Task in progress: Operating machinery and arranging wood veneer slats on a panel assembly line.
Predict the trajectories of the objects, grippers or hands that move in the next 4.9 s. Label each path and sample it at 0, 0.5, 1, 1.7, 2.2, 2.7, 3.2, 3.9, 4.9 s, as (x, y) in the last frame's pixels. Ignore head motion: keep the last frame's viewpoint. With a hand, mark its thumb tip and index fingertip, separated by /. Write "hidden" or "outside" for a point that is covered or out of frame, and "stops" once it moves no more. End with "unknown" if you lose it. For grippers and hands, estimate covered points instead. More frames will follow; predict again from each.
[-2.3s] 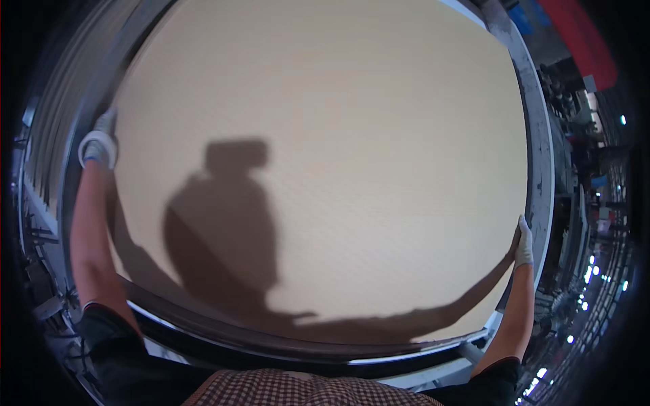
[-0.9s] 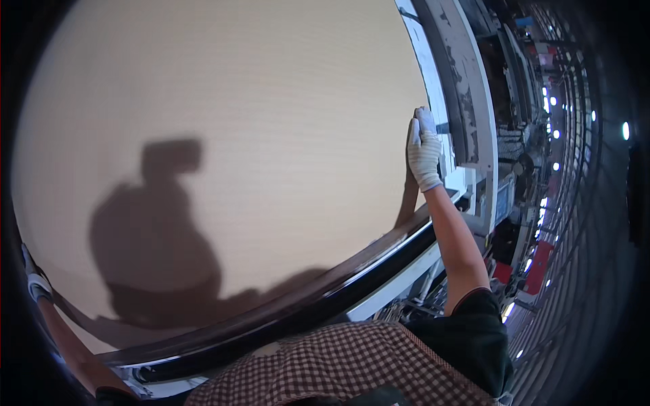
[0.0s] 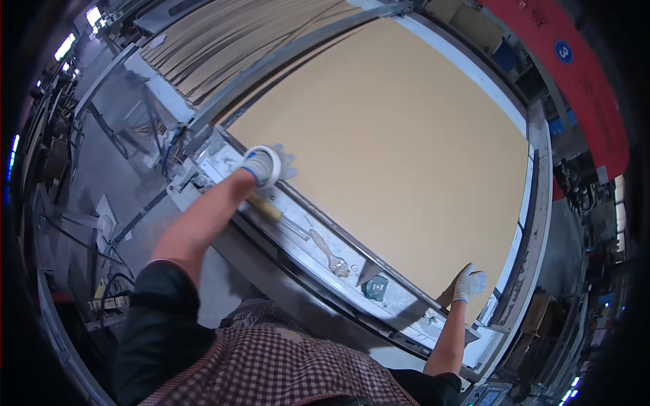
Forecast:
large tan sheet stack: (396, 162) (386, 88) stops
batch of tan slats: (239, 41) (239, 41) (239, 41) (238, 56) (209, 44) (222, 53) (224, 56) (218, 45) (246, 46)
long rectangular metal tube: hidden hidden outside outside outside outside outside outside (192, 2)
left hand: (289, 178)/(288, 164) (166, 229)/(174, 211) (119, 159)/(123, 153) (108, 110)/(112, 110) (162, 86)/(180, 72) (171, 101)/(189, 93) (170, 114)/(188, 111) (165, 18)/(167, 13) (163, 10)/(166, 10)
right hand: (470, 264)/(478, 273) (200, 227)/(204, 217) (219, 130)/(235, 131) (262, 143)/(270, 152) (181, 117)/(188, 124) (180, 118)/(184, 124) (231, 88)/(245, 96) (187, 36)/(200, 26) (181, 8)/(185, 11)

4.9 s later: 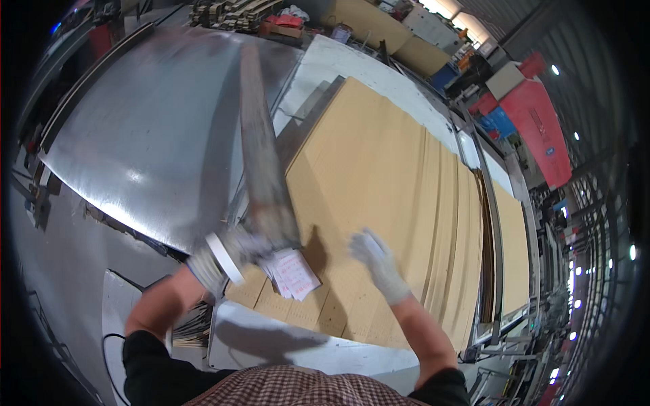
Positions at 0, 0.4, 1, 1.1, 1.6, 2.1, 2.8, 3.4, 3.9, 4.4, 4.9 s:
batch of tan slats: (381, 208) (381, 208) (381, 208) (381, 208) (381, 208) (368, 240) (366, 228) (292, 159) (236, 136) (249, 110) (249, 110)
long rectangular metal tube: (262, 152) (315, 288) (460, 325) (472, 334) (464, 317) (481, 284) (467, 257) (378, 221) (297, 183) (302, 183) (400, 208)
long dark metal bar: (300, 142) (300, 142) (300, 142) (300, 142) (300, 142) (265, 140) (211, 147) (188, 82) (188, 82) hidden hidden
white paper slips: (292, 274) (292, 274) (292, 274) (292, 274) (292, 274) (292, 274) (301, 271) (248, 209) (150, 139) (202, 186) (202, 186)
left hand: (262, 234)/(273, 230) (285, 247)/(303, 257) (464, 340)/(460, 341) (468, 349)/(460, 345) (365, 296)/(352, 275) (203, 241)/(181, 241) (143, 270)/(129, 266) (303, 350)/(270, 333) (311, 351)/(269, 340) (309, 352)/(271, 341) (334, 341)/(316, 332)
right hand: (368, 240)/(357, 235) (398, 376)/(391, 355) (446, 392)/(452, 380) (455, 392)/(460, 383) (466, 329)/(469, 330) (472, 302)/(472, 304) (464, 266)/(465, 270) (399, 208)/(393, 195) (329, 148)/(326, 138) (288, 258)/(293, 228) (406, 281)/(413, 264)

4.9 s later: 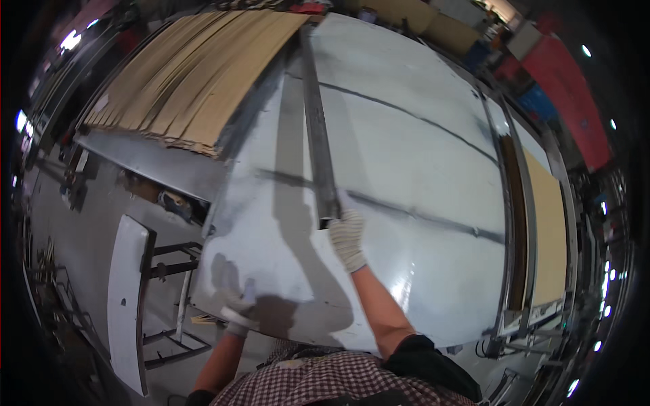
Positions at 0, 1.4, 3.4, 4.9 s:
long rectangular metal tube: (317, 127) (312, 208) (334, 217) (334, 217)
yellow-handled knife: hidden (514, 321) (479, 127) (478, 128)
left hand: (249, 280)/(226, 262) (290, 284)/(280, 252) (373, 249)/(357, 231) (376, 245)/(361, 230)
right hand: (325, 212)/(333, 189) (504, 318)/(503, 317) (476, 122)/(476, 128) (473, 128)/(475, 133)

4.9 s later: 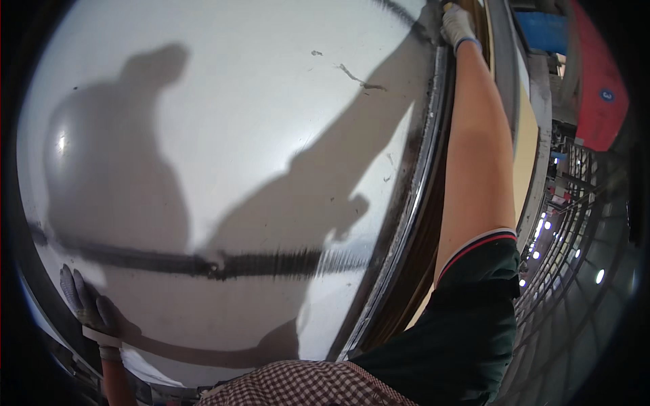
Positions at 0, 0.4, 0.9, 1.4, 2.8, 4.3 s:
yellow-handled knife: (448, 8) (426, 88) (359, 247) (311, 385) hidden (411, 325)
left hand: (97, 296)/(74, 269) (88, 282)/(71, 256) (86, 238)/(68, 214) (305, 403)/(302, 391) (468, 276)/(479, 264) (466, 285)/(475, 273)
right hand: (436, 8)/(439, 18) (439, 35)/(438, 32) (367, 315)/(366, 303) outside (475, 314)/(481, 315) (485, 299)/(491, 298)

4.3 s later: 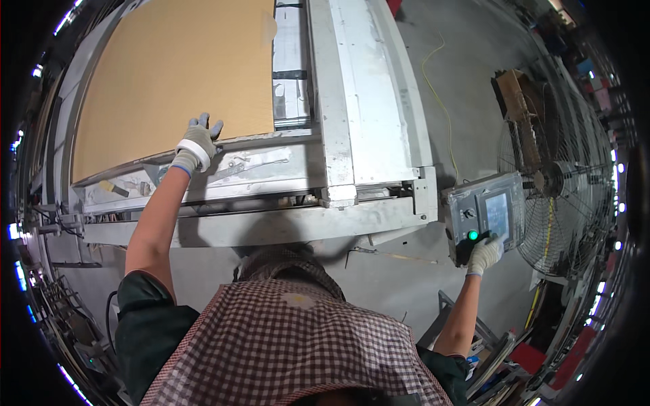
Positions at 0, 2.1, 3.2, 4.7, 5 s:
dark strip with red ends: hidden hidden (200, 318) (238, 54) (260, 21)
long narrow cardboard box: hidden (220, 157) (212, 233) hidden hidden
left hand: (215, 150)/(219, 122) (103, 211)/(101, 193) (218, 310)/(214, 310) (201, 101)/(219, 90) (206, 141)/(205, 106)
right hand: (490, 237)/(508, 230) (211, 187)/(212, 187) (166, 342)/(169, 344) (209, 205)/(222, 215) (245, 93)/(260, 93)

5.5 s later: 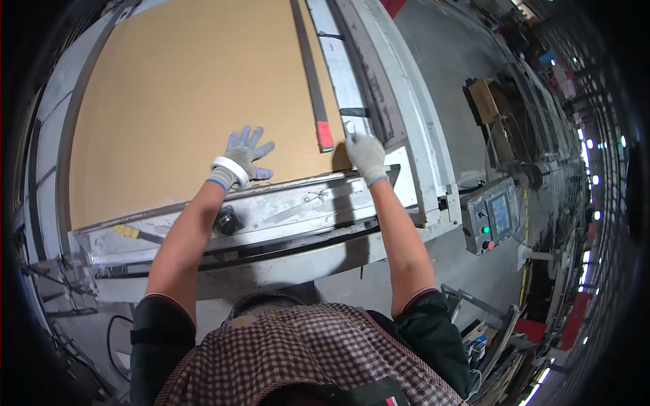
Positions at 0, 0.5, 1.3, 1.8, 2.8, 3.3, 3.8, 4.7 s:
long rectangular metal tube: (34, 178) (34, 178) (32, 222) (42, 193) (72, 160) (65, 174) (63, 165) hidden
left hand: (269, 177)/(269, 143) (125, 223)/(119, 216) (48, 265)/(41, 265) (59, 232)/(62, 227) (73, 153)/(74, 139) (71, 175)/(71, 156) (82, 213)/(87, 202) unknown
right hand: (351, 134)/(356, 136) (298, 168)/(316, 176) (105, 253)/(105, 243) (76, 272)/(79, 267) (99, 263)/(99, 261) (95, 270)/(96, 268) (152, 326)/(154, 324) (246, 263)/(255, 261)

